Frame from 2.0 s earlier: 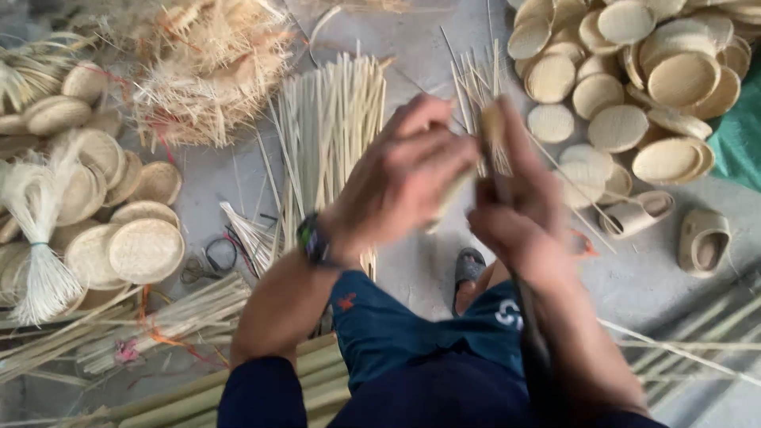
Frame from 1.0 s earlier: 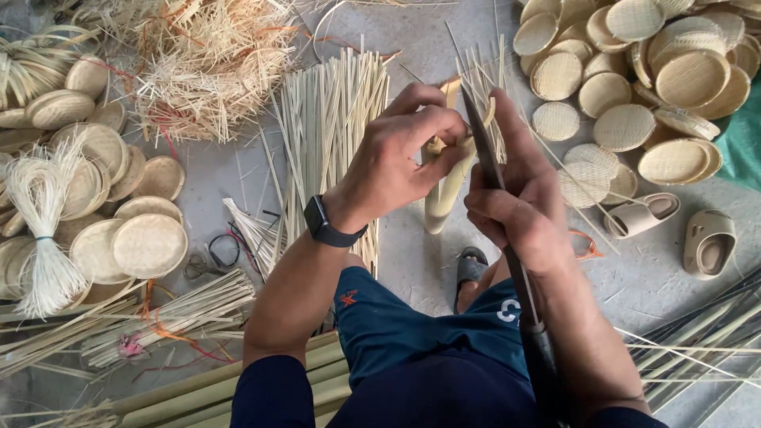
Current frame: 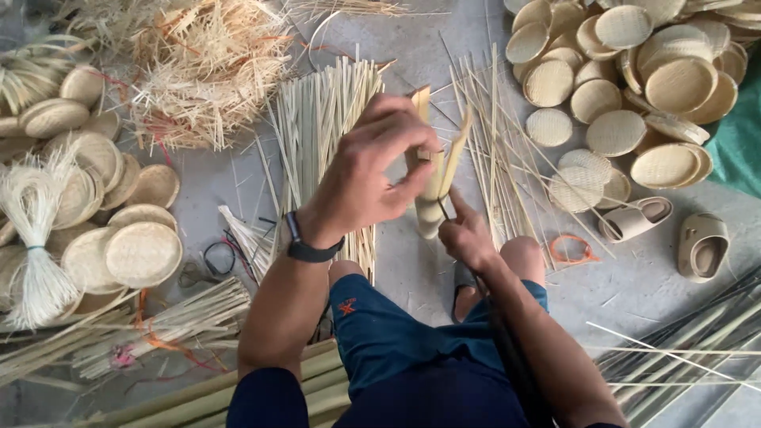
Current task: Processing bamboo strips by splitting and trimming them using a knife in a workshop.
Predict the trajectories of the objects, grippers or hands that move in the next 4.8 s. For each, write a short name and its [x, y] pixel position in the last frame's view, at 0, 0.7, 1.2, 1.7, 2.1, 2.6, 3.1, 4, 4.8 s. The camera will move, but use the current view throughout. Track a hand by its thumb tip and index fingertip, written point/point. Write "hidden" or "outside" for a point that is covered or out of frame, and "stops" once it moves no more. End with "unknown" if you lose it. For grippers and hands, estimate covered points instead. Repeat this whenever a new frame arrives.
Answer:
long knife with dark handle: [485, 291] [511, 266] [504, 270] [484, 289] [477, 282] [514, 267] [497, 266] [491, 273] [484, 289]
long bamboo section splitting into slats: [430, 181] [440, 182] [436, 185] [424, 177] [412, 168] [416, 166] [426, 181] [418, 185] [408, 181]
left hand: [436, 158]/[432, 144] [452, 162]/[450, 143] [445, 165]/[444, 150] [418, 156]/[418, 152] [419, 133]/[402, 110] [432, 144]/[422, 118] [438, 165]/[426, 141] [435, 166]/[422, 147] [419, 162]/[408, 150]
right hand: [444, 228]/[444, 178] [474, 218]/[483, 108] [469, 221]/[480, 116] [443, 229]/[443, 160] [438, 235]/[441, 168] [476, 212]/[467, 123] [453, 212]/[444, 127] [447, 217]/[439, 132] [433, 225]/[429, 171]

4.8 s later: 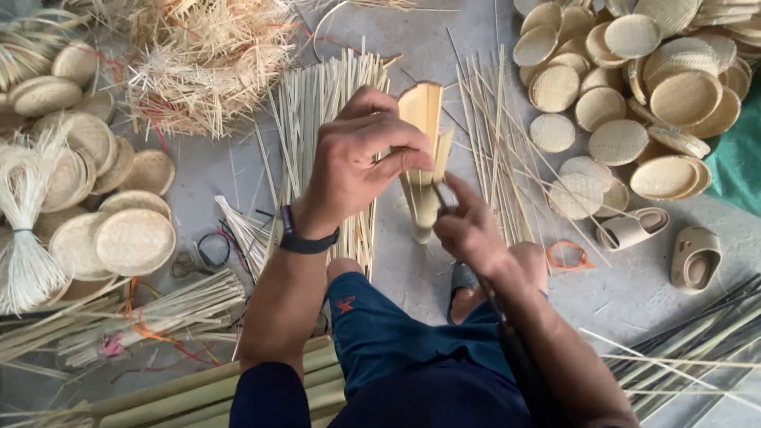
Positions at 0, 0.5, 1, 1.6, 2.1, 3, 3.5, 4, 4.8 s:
long knife with dark handle: [487, 289] [475, 305] [484, 329] [518, 281] [509, 282] [509, 288] [476, 312] [461, 301] [462, 315]
long bamboo section splitting into slats: [422, 176] [410, 172] [368, 155] [423, 181] [429, 187] [431, 187] [401, 165] [383, 153] [380, 159]
left hand: [435, 157]/[425, 143] [440, 129]/[428, 93] [354, 106]/[347, 93] [450, 163]/[435, 136] [459, 175]/[442, 150] [451, 159]/[446, 155] [421, 154]/[408, 134] [382, 95]/[377, 95] [381, 101]/[361, 88]
right hand: [440, 222]/[438, 167] [426, 231]/[430, 202] [440, 269]/[437, 228] [527, 193]/[470, 132] [491, 185]/[467, 146] [492, 189]/[465, 150] [429, 243]/[417, 227] [418, 232]/[412, 199] [419, 238]/[420, 237]

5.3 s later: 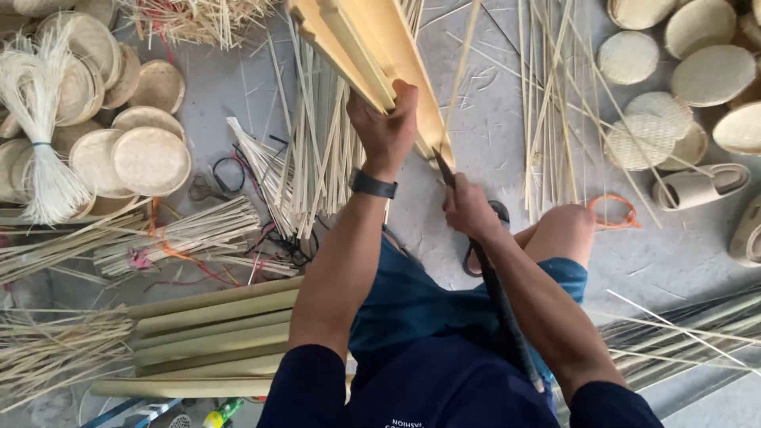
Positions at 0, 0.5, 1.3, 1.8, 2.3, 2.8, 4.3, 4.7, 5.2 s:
long knife with dark handle: [486, 267] [481, 272] [489, 278] [497, 273] [489, 269] [492, 260] [532, 298] [514, 312] [469, 349]
long bamboo section splitting into slats: [380, 65] [377, 69] [362, 80] [268, 100] [269, 113] [270, 126] [224, 106] [317, 35] [446, 62]
thin bamboo sliver: [464, 59] [456, 66] [444, 76] [345, 73] [223, 71] [235, 71] hidden hidden hidden
left hand: [410, 82]/[391, 79] [400, 86]/[385, 102] [393, 96]/[377, 90] [151, 42]/[155, 13] unknown
right hand: [447, 193]/[452, 185] [439, 188]/[448, 179] [447, 201]/[452, 186] [461, 205]/[471, 165] [462, 209]/[467, 174] [472, 216]/[478, 183] [527, 220]/[536, 216] [465, 262]/[452, 216] [443, 193]/[464, 154]

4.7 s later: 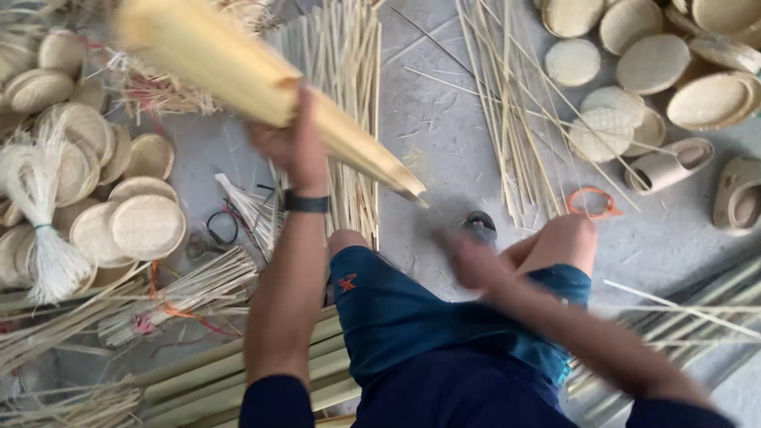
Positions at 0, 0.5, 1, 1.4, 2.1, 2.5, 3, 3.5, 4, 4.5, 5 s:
long knife with dark handle: [522, 320] [462, 365] stops
long bamboo section splitting into slats: [279, 95] [360, 97] [422, 109] [418, 116] [401, 138] [367, 153] [406, 125] [409, 125] [420, 159] [452, 121] [454, 123]
left hand: [297, 92]/[252, 87] [336, 34]/outside [441, 72]/[418, 17] [423, 69]/[389, 42] [399, 95]/[369, 92] [327, 101]/[310, 112] [402, 89]/[385, 35] [387, 108]/[371, 71] [320, 109]/[302, 92] [472, 178]/[460, 133] [468, 172]/[462, 164]
right hand: [457, 274]/[438, 231] [413, 208]/[423, 171] [406, 128]/[411, 97] [424, 126]/[427, 112] [405, 123]/[408, 113] [518, 37]/[533, 33] [397, 128]/[405, 70] [410, 113]/[420, 100] [504, 79]/[528, 73] [408, 110]/[433, 107] [411, 89]/[443, 82]

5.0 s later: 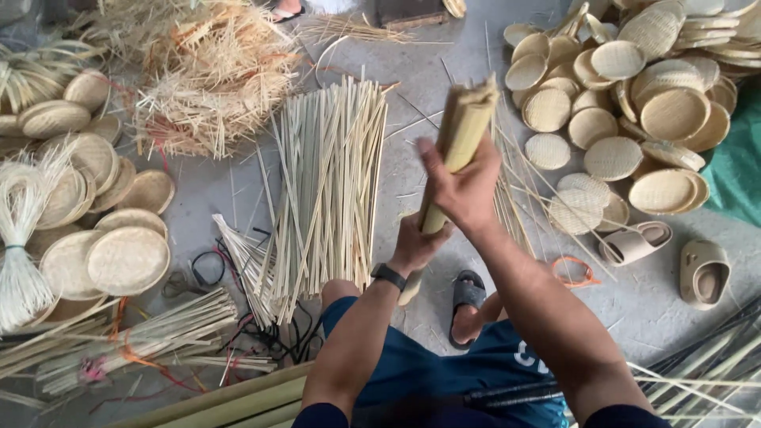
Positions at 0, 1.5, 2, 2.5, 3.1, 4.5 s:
long bamboo section splitting into slats: [447, 178] [427, 222] [461, 184] [459, 191] [438, 179] [416, 228]
left hand: [454, 225]/[448, 220] [319, 188]/[316, 188] [429, 203]/[431, 187] [472, 226]/[465, 207] [447, 146]/[438, 107] [335, 159]/[344, 143]
right hand: [422, 141]/[445, 140] [627, 130]/[641, 107] [537, 154]/[559, 122] [429, 152]/[471, 119] [456, 134]/[449, 117] [606, 137]/[616, 111]

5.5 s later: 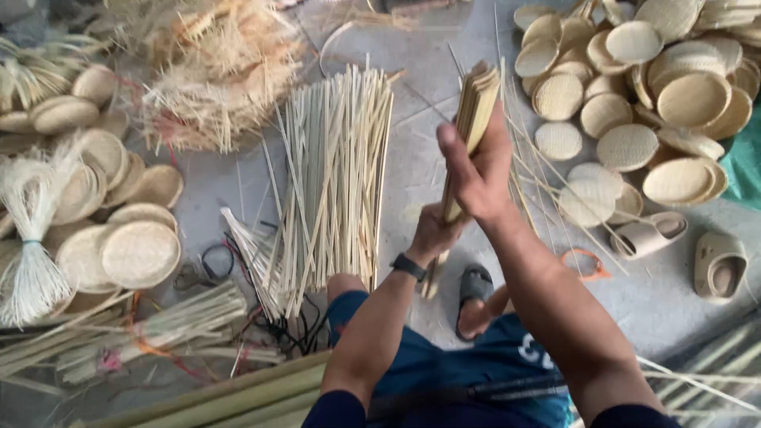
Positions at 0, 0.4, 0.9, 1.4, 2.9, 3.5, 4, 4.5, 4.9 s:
long knife with dark handle: [470, 394] [470, 394] [470, 394] [470, 394] [470, 394] [470, 394] [437, 395] [579, 355] [557, 326]
long bamboo section splitting into slats: [459, 178] [445, 178] [428, 219] [423, 291] [448, 246] [313, 201] hidden hidden hidden
left hand: [474, 217]/[462, 225] [444, 111]/[450, 63] [367, 121]/[376, 118] [161, 178]/[187, 176] [338, 275]/[328, 275] [322, 269]/[283, 264] [353, 389]/[346, 376] [365, 394]/[361, 362] [363, 388]/[359, 372]
right hand: [451, 128]/[461, 110] [467, 111]/[447, 104] [520, 113]/[519, 100] unknown

